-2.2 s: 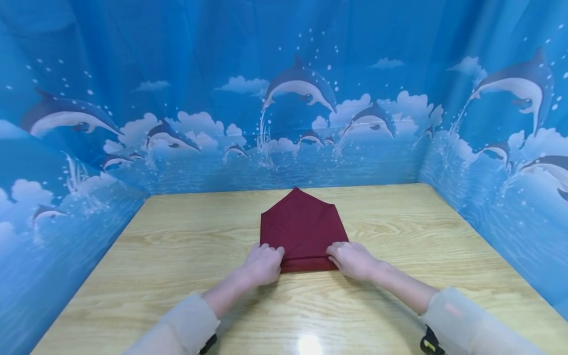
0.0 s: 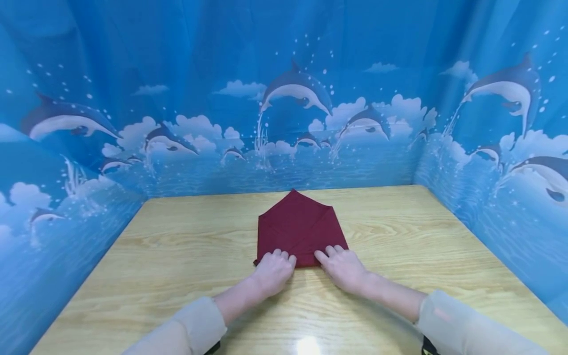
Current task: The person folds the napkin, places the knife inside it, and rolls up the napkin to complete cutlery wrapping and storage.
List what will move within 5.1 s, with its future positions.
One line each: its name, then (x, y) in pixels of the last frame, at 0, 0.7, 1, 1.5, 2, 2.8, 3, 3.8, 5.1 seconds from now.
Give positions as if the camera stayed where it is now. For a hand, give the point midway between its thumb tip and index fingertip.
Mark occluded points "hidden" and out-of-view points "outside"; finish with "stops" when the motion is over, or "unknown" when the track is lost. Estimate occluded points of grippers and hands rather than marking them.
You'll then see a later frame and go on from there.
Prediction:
left hand: (285, 268) (283, 262) (283, 259) (285, 259) (286, 259) (287, 257) (292, 256) (292, 250) (291, 247)
right hand: (321, 261) (323, 254) (322, 251) (322, 250) (321, 248) (320, 253) (319, 253) (317, 250) (316, 244)

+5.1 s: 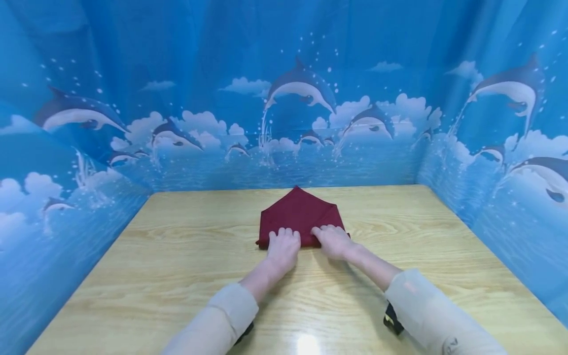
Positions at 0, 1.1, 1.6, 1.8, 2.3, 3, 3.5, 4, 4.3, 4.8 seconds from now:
left hand: (292, 243) (291, 245) (291, 241) (292, 239) (293, 239) (293, 237) (294, 236) (296, 231) (295, 231) (289, 235)

